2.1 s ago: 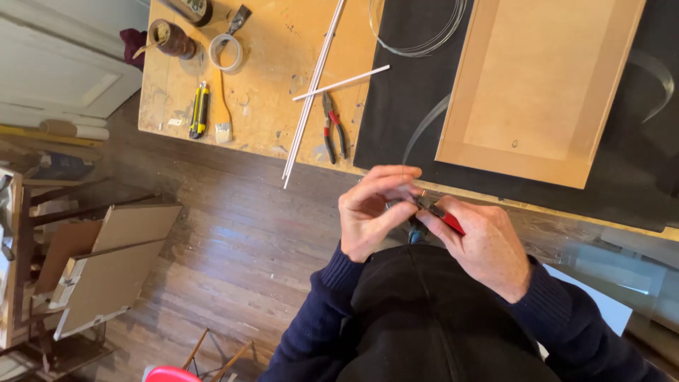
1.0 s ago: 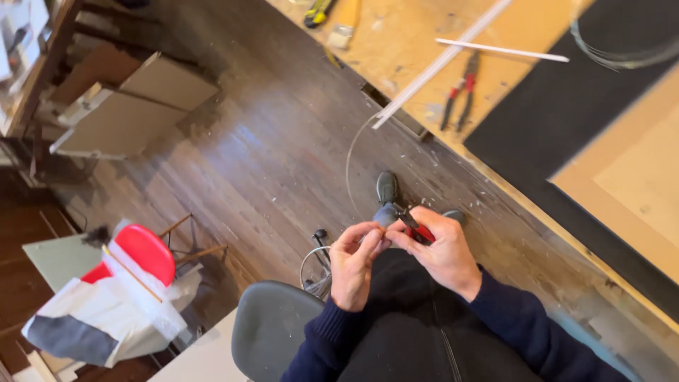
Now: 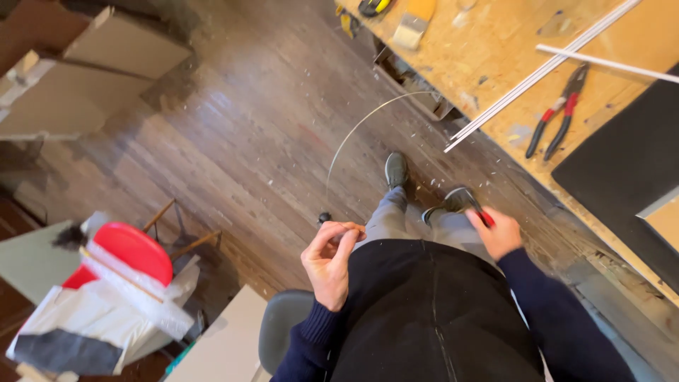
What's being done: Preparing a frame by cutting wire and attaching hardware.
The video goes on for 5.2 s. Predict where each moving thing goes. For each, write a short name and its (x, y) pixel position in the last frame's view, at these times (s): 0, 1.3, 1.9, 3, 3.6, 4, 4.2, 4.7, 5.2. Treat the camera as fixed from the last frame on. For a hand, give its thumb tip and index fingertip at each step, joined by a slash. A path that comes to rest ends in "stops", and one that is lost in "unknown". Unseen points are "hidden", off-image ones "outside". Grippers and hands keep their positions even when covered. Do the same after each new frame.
small red-handled round-nose pliers: (481, 214) outside stops
large pliers with red and black handles: (562, 106) (610, 139) (673, 158) outside (609, 194) outside outside outside outside
cut length of thin silver wire: (359, 124) outside outside outside outside outside outside outside outside
left hand: (354, 233)/(353, 228) (539, 152)/(553, 139) (548, 177)/(553, 167) (646, 199)/(660, 190) outside outside outside outside outside
right hand: (469, 215)/(476, 216) (569, 154)/(571, 132) (581, 162)/(624, 147) outside (570, 193)/(575, 170) outside outside outside outside

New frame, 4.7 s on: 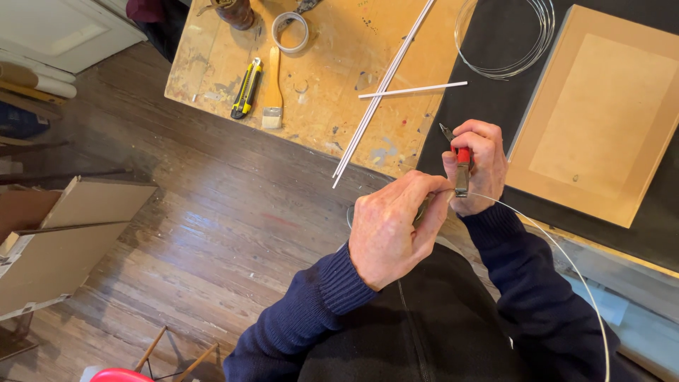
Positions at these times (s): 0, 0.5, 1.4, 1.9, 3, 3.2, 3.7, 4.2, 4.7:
large pliers with red and black handles: (463, 166) (469, 170) (468, 177) (410, 181) (417, 133) stops
cut length of thin silver wire: (567, 257) (593, 253) (582, 240) (499, 166) (578, 215) (628, 159) (650, 169) (550, 209) (537, 212)
left hand: (445, 198)/(444, 187) (454, 198)/(454, 189) (461, 198)/(461, 193) (395, 173)/(391, 167) (493, 151)/(491, 143) (559, 144)/(554, 141) (511, 192)/(513, 184) (467, 165)/(463, 168) (463, 191)/(462, 188)
right hand: (444, 148)/(458, 141) (435, 138)/(459, 147) (424, 146)/(452, 149) (388, 176)/(393, 160) (533, 161)/(509, 164) (607, 159)/(581, 161) (560, 209)/(558, 203) (563, 219)/(561, 211) (550, 219)/(545, 209)

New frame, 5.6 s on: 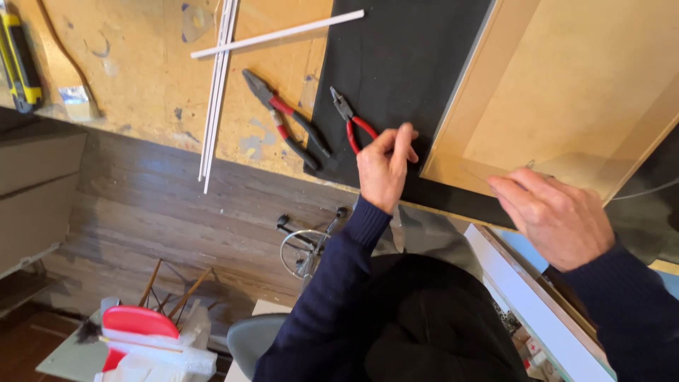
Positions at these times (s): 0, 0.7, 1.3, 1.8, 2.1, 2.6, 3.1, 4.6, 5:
cut length of thin silver wire: (621, 198) (593, 136) (592, 135) (572, 155) (560, 159) (549, 161) (559, 180) (543, 175) (546, 176)
left hand: (412, 131)/(414, 136) (430, 147)/(424, 137) (428, 145)/(423, 138) (428, 138)/(421, 138) (432, 138)/(425, 138) (442, 132)/(433, 131) stops
right hand: (503, 192)/(501, 181) (487, 167)/(470, 150) (486, 167)/(470, 150) (485, 171)/(470, 154) (470, 250)/(467, 236) (539, 171)/(539, 162) (614, 197)/(608, 192) (631, 185)/(626, 180) (628, 184)/(631, 182)

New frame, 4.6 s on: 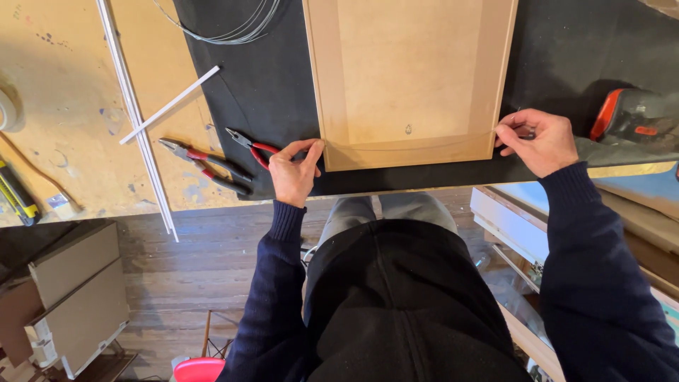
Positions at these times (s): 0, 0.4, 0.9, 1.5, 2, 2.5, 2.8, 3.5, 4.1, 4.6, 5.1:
small red-handled round-nose pliers: (254, 146) (254, 146) (254, 146) (254, 146) (254, 146) (254, 146) (254, 146) (268, 142) (240, 272) (252, 290) (260, 291)
cut length of thin silver wire: (419, 147) (420, 147) (417, 147) (420, 146) (317, 174) (120, 227) (82, 238) (49, 221) (119, 270) (181, 296) (202, 303)
left hand: (320, 142)/(319, 142) (319, 143)/(318, 144) (319, 144)/(319, 145) (325, 146)/(321, 146) (246, 203)/(251, 184) (168, 293)/(160, 270) (152, 296)/(146, 278) (110, 298)/(105, 282) outside/(88, 351) outside/(137, 354) outside/(145, 360)
right hand: (502, 127)/(500, 124) (497, 128)/(501, 125) (495, 129)/(499, 125) (494, 130)/(509, 136) (325, 8)/(338, 1) (188, 302)/(164, 305) (169, 303)/(150, 304) (265, 173)/(263, 142) (219, 307)/(192, 293) (255, 318)/(213, 311) (258, 323)/(233, 308)

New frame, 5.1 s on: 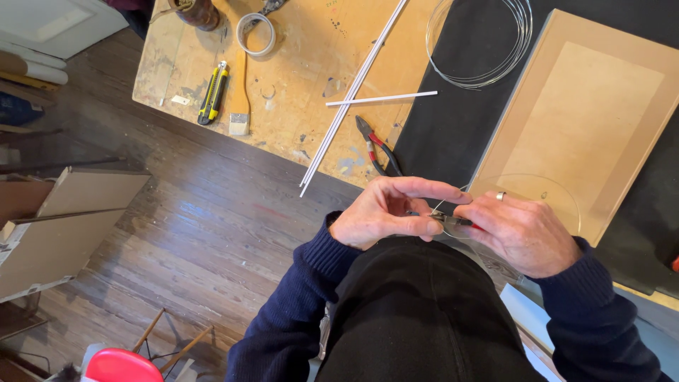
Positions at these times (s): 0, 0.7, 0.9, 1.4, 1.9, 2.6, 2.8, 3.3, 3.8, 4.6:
small red-handled round-nose pliers: (456, 221) (468, 209) (466, 211) (463, 210) (459, 210) (461, 197) (459, 197) (452, 192) (448, 193) (476, 249)
cut length of thin silver wire: (530, 175) (476, 159) (468, 176) (508, 211) (557, 256) (556, 261) (557, 260) (544, 268) (539, 281) (533, 237)
left hand: (431, 229)/(451, 196) (487, 232)/(488, 211) (480, 231)/(478, 216) (473, 234)/(467, 227) (471, 234)/(473, 228) (472, 214)/(474, 217) (469, 212)/(464, 219) (466, 204)/(462, 211) (464, 204)/(457, 216) (487, 263)/(474, 272)
right hand: (467, 234)/(461, 213) (506, 214)/(475, 177) (508, 217)/(485, 167) (605, 199)/(594, 167) (503, 187)/(488, 178) (504, 178)/(491, 172) (504, 179)/(491, 173) (497, 175)/(485, 170) (512, 214)/(526, 196) (601, 239)/(567, 216)

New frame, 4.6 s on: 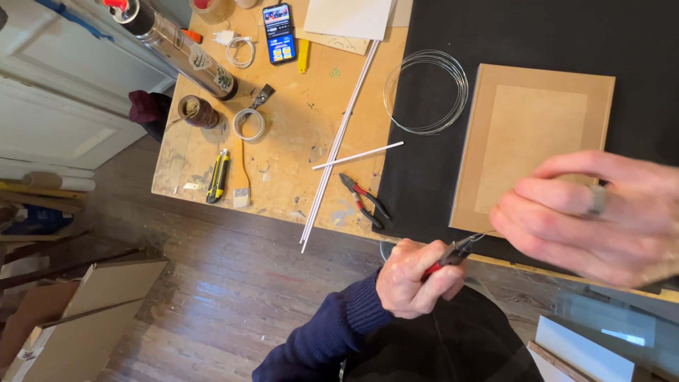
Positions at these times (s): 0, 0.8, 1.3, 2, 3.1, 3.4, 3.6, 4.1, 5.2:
small red-handled round-nose pliers: (450, 258) (447, 236) (449, 233) (449, 234) (448, 224) (448, 224) (445, 224) (451, 225) (453, 224)
cut length of thin silver wire: (483, 235) (469, 205) (477, 209) (468, 195) (479, 207) (473, 231) (539, 276) (482, 227) (480, 196)
left hand: (458, 266)/(450, 277) (457, 245)/(449, 253) (459, 244)/(454, 247) (460, 245)/(452, 247) (459, 237)/(443, 239) (453, 238)/(438, 237) (451, 236)/(436, 236) (458, 240)/(443, 244) (459, 236)/(454, 239)
right hand: (528, 224)/(495, 210) (495, 224)/(484, 191) (496, 217)/(493, 190) (488, 226)/(483, 196) (489, 214)/(492, 193) (479, 220)/(481, 218) (486, 215)/(482, 227) (505, 226)/(504, 193) (506, 223)/(499, 193)

